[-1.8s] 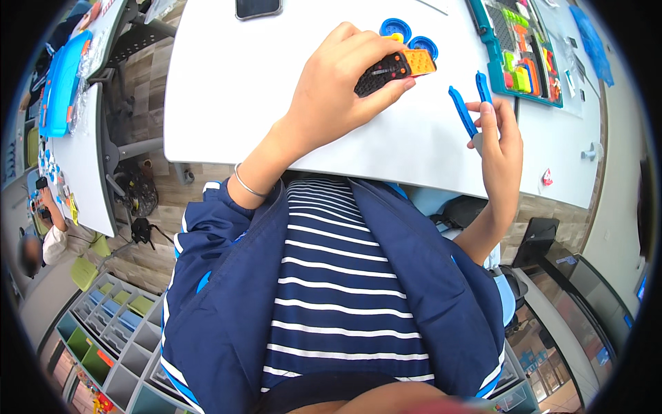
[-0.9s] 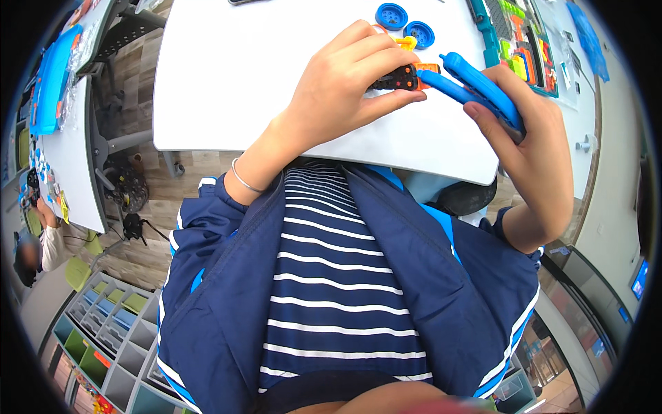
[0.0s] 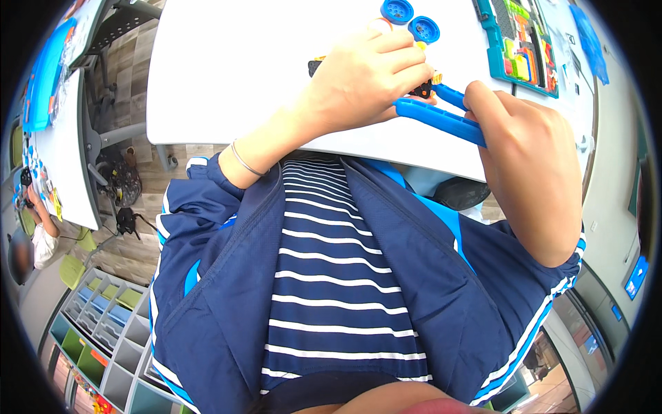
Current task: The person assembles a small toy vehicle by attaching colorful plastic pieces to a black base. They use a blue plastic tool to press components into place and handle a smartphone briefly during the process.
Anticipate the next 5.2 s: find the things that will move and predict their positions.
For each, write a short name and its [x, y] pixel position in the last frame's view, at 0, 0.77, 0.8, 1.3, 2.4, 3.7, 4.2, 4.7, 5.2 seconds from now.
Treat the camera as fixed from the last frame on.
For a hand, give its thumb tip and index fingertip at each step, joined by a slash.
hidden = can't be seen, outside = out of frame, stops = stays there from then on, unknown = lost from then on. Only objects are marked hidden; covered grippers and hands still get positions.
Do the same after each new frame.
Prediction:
blue plastic pliers: [455, 116] [451, 124] [452, 125] [480, 96] [452, 95] [452, 95] [452, 95] [453, 95] [455, 137]
toy chassis with gray wheel: [429, 77] [428, 72] [428, 72] [383, 45] [396, 54] [314, 83] [339, 89] [303, 86] [303, 86]
black perforated plate with orange pegs: [367, 79] [368, 68] [368, 68] [369, 53] [347, 30] [284, 71] [316, 72] [343, 123] [353, 114]
left hand: [419, 100]/[430, 67] [417, 97]/[425, 74] [418, 96]/[424, 74] [417, 87]/[422, 66] [385, 51]/[394, 17] [308, 89]/[318, 45] [337, 94]/[344, 49] [359, 99]/[384, 74] [373, 88]/[395, 73]
right hand: [486, 121]/[482, 108] [461, 136]/[461, 121] [461, 135]/[463, 122] [465, 106]/[466, 93] [418, 75]/[428, 55] [346, 97]/[356, 71] [356, 104]/[362, 64] [437, 96]/[459, 72] [439, 134]/[443, 107]

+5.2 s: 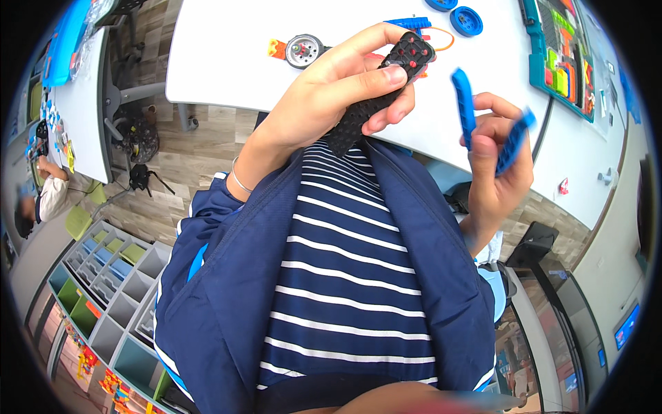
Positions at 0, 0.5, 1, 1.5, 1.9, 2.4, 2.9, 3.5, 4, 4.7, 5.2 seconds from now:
blue plastic pliers: [488, 135] [458, 142] [442, 148] [442, 154] [445, 146] [489, 128] [474, 102] [466, 96] stops
toy chassis with gray wheel: [323, 54] [323, 54] [323, 54] [323, 54] [323, 54] [323, 54] [323, 54] [323, 54] [323, 54] [349, 47] [350, 49]
black perforated plate with orange pegs: [381, 91] [382, 99] [396, 92] [398, 99] [397, 101] [398, 120] [397, 121] [392, 126] [393, 129] [516, 58] [516, 62]
left hand: [405, 66]/[432, 56] [407, 79]/[431, 62] [411, 100]/[423, 63] [408, 110]/[428, 90] [408, 111]/[427, 83] [409, 131]/[435, 112] [403, 126]/[418, 94] [400, 136]/[407, 112] [400, 143]/[409, 118] [328, 61]/[319, 13] outside
right hand: [470, 129]/[479, 102] [435, 134]/[445, 103] [434, 139]/[439, 112] [428, 142]/[434, 120] [422, 147]/[432, 121] [478, 118]/[487, 104] [455, 97]/[495, 75] [420, 136]/[425, 113] [429, 140]/[434, 119] [522, 95]/[535, 96] [469, 75]/[469, 74]

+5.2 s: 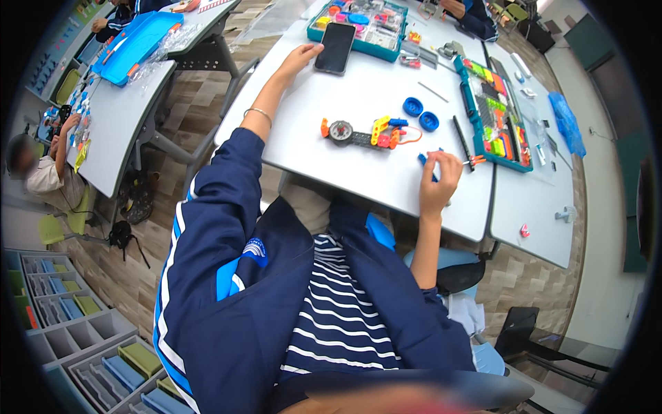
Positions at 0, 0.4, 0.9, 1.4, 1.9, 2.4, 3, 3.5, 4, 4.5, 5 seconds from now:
left hand: [324, 54]/[312, 44] [331, 55]/[321, 43] [323, 71]/[323, 47] [322, 38]/[325, 49] [331, 48]/[334, 48] [338, 52]/[340, 47] [344, 46]/[340, 46] [331, 49]/[338, 43] [337, 48]/[337, 48] [341, 59]/[334, 47] [331, 50]/[332, 46]

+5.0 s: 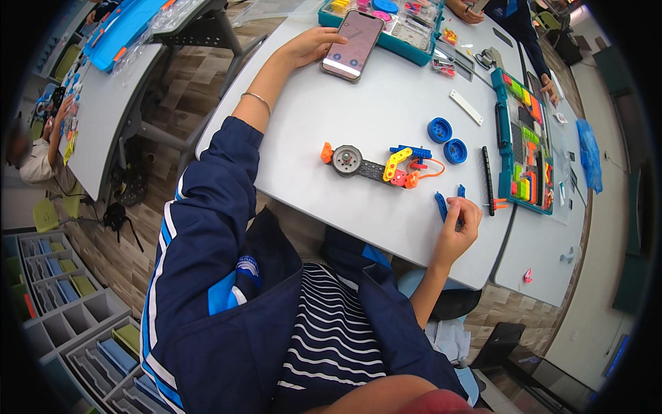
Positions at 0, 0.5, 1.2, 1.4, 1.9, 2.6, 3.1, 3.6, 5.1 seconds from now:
smartphone: [353, 45] [352, 44] [352, 44] [353, 44] [352, 44] [345, 56] [346, 55] [354, 43] [354, 44]
left hand: [349, 39]/[350, 34] [349, 40]/[350, 36] [344, 38]/[349, 37] [342, 36]/[347, 37] [343, 33]/[347, 35] [336, 28]/[349, 35] [336, 29]/[349, 36] [360, 62]/[348, 23] [358, 63]/[345, 32]

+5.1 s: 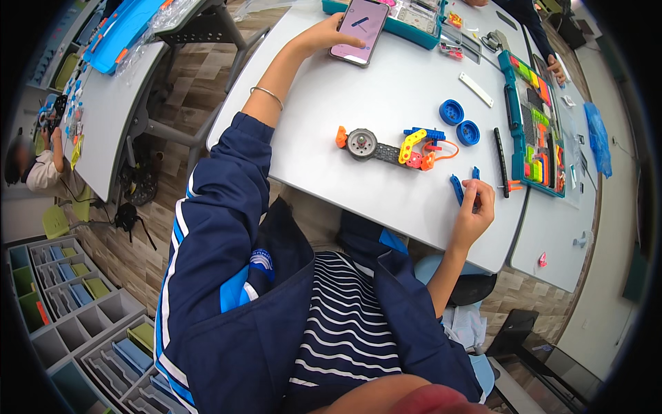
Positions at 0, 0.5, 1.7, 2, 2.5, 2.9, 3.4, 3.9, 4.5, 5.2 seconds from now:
blue gear assembly with red block and rubber band: [430, 138] [430, 138] [430, 138] [430, 138] [430, 138] [430, 138] [430, 138] [430, 138] [429, 123] [445, 114]
right hand: [472, 184]/[466, 185] [471, 183]/[466, 184] [471, 187]/[465, 188] [471, 183]/[465, 185] [471, 183]/[465, 185] [471, 183]/[465, 184] [470, 182]/[465, 184] [475, 145]/[479, 136] [436, 131]/[439, 118] [453, 118]/[449, 105]

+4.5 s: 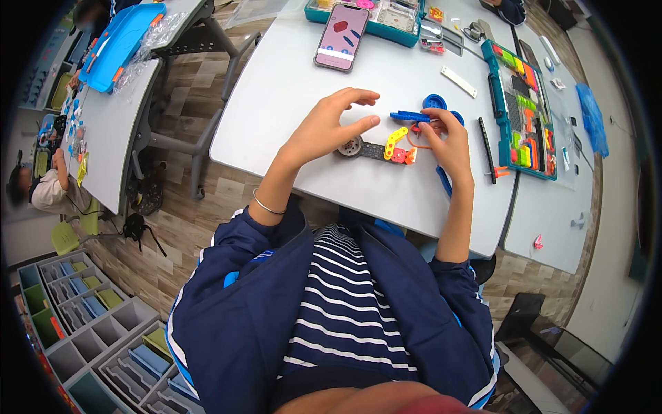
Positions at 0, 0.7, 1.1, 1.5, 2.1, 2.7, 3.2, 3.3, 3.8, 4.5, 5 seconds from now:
blue gear assembly with red block and rubber band: [413, 119] [424, 111] [417, 102] [422, 104] [454, 116] [454, 117] [452, 117] [453, 117] [461, 119] [455, 118] [453, 114]
left hand: [376, 120]/[378, 96] [411, 102]/[415, 99] [408, 95]/[410, 100] [414, 104]/[418, 105] [327, 54]/[336, 37] [322, 58]/[341, 49] [324, 61]/[344, 51] [324, 60]/[343, 50] [326, 59]/[343, 49] [327, 60]/[342, 49] [325, 54]/[338, 43]
right hand: [421, 125]/[424, 113] [435, 113]/[431, 100] [448, 109]/[436, 95] [436, 117]/[428, 96] [462, 110]/[450, 97] [461, 111]/[452, 99] [457, 113]/[452, 101] [459, 112]/[452, 100] [467, 110]/[462, 99] [463, 110]/[457, 100] [460, 105]/[454, 98]

